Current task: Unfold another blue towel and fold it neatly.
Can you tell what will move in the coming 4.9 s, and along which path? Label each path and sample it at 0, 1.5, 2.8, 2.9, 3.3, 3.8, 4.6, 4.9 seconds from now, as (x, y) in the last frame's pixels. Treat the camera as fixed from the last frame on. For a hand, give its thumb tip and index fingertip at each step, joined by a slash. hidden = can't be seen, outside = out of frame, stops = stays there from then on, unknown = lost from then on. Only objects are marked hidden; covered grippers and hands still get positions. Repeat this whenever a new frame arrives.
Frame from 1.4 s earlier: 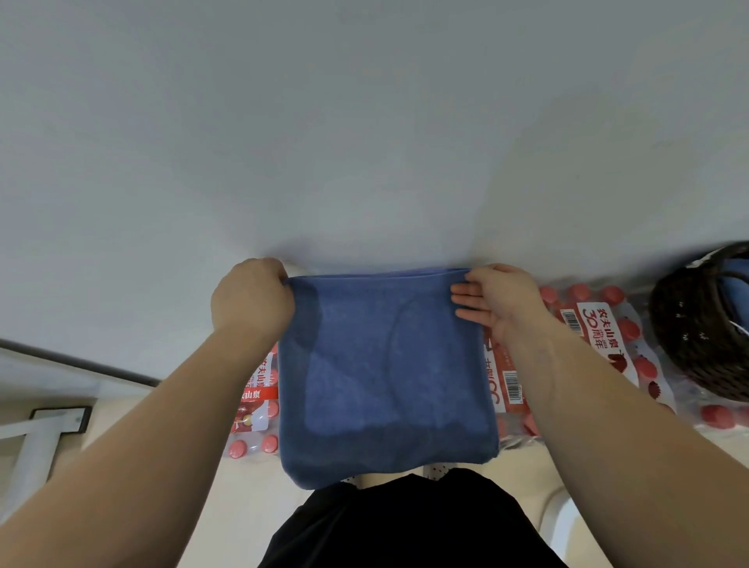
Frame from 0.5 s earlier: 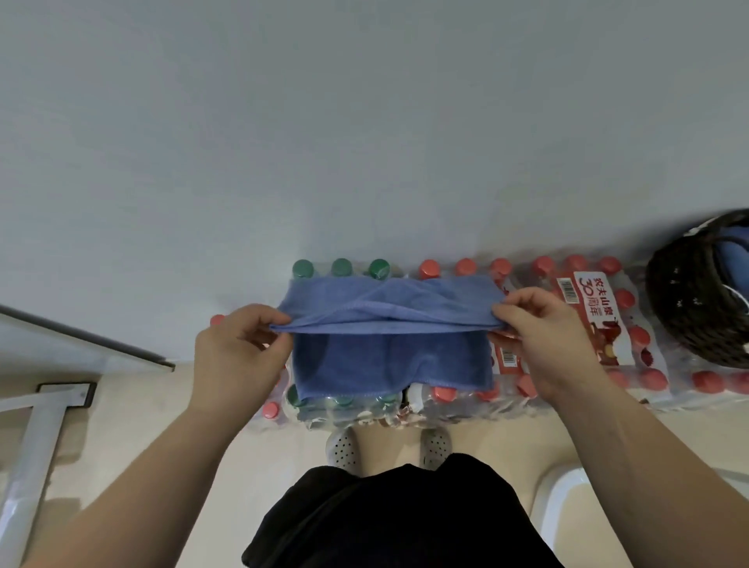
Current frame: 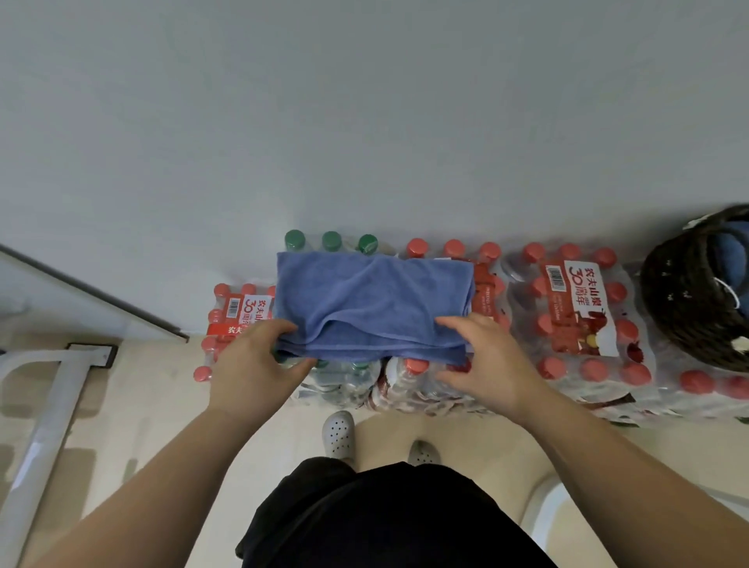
blue towel: (374, 307) (377, 310) (377, 315) (374, 315) (375, 316) (374, 317) (411, 307) (459, 311)
left hand: (312, 360)/(296, 334) (279, 347)/(289, 334) (340, 311)/(314, 267) (340, 313)/(312, 266) (298, 292)/(276, 281) (298, 292)/(287, 292) (386, 264)/(390, 248) (458, 286)/(456, 283)
right hand: (438, 370)/(435, 324) (473, 338)/(467, 321) (386, 315)/(406, 269) (401, 313)/(427, 268) (373, 301)/(401, 254) (369, 301)/(404, 260) (448, 309)/(458, 274) (499, 303)/(492, 270)

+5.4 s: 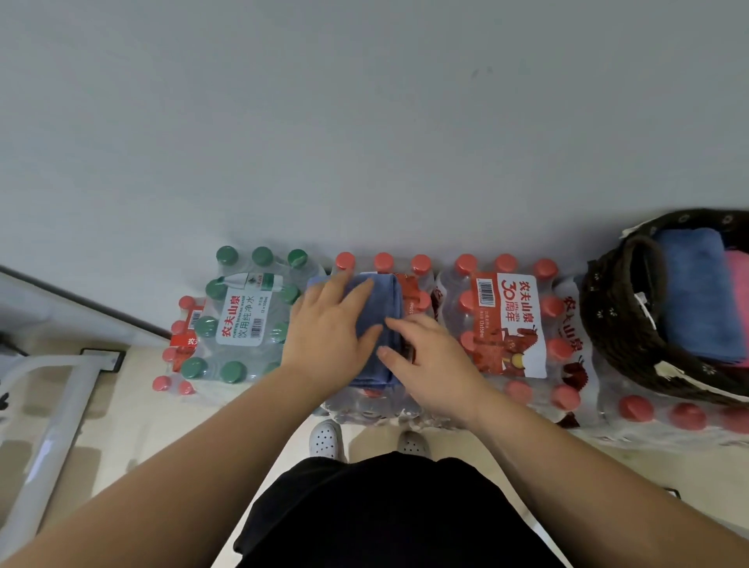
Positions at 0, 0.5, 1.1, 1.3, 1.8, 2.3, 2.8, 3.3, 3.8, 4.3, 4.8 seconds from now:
blue towel: (360, 329) (351, 327) (358, 330) (366, 329) (371, 349) (373, 344) (376, 348) (373, 311) (374, 302) (368, 308) (362, 308)
left hand: (375, 324)/(364, 283) (400, 346)/(372, 283) (337, 336)/(314, 291) (351, 337)/(331, 291) (340, 329)/(348, 305) (301, 290)/(315, 287) (342, 341)/(334, 312) (339, 282)/(343, 274) (361, 326)/(351, 273) (383, 358)/(366, 300) (348, 299)/(349, 268)
right hand: (381, 346)/(387, 314) (374, 342)/(381, 286) (352, 331)/(354, 280) (366, 334)/(401, 281) (374, 342)/(374, 290) (365, 324)/(365, 273) (385, 347)/(380, 298) (395, 307)/(386, 258) (406, 323)/(399, 276) (389, 325)/(400, 280) (366, 298)/(366, 257)

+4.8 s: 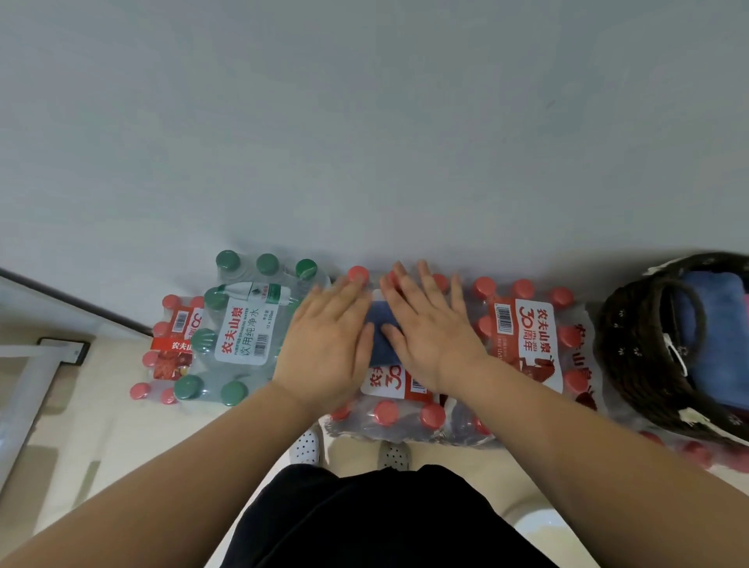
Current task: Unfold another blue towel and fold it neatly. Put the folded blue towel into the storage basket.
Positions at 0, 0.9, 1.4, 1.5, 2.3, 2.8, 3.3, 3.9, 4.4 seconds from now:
blue towel: (382, 331) (401, 332) (402, 342) (409, 335) outside outside outside outside outside
left hand: (372, 324)/(369, 288) (394, 316)/(378, 271) (396, 346)/(386, 314) (403, 338)/(391, 305) outside outside outside outside/(747, 293) (737, 396)/(724, 294)
right hand: (385, 321)/(385, 275) (405, 318)/(412, 287) (406, 349)/(425, 322) (413, 340)/(433, 299) outside outside outside (742, 363)/(734, 296) (724, 359)/(727, 295)

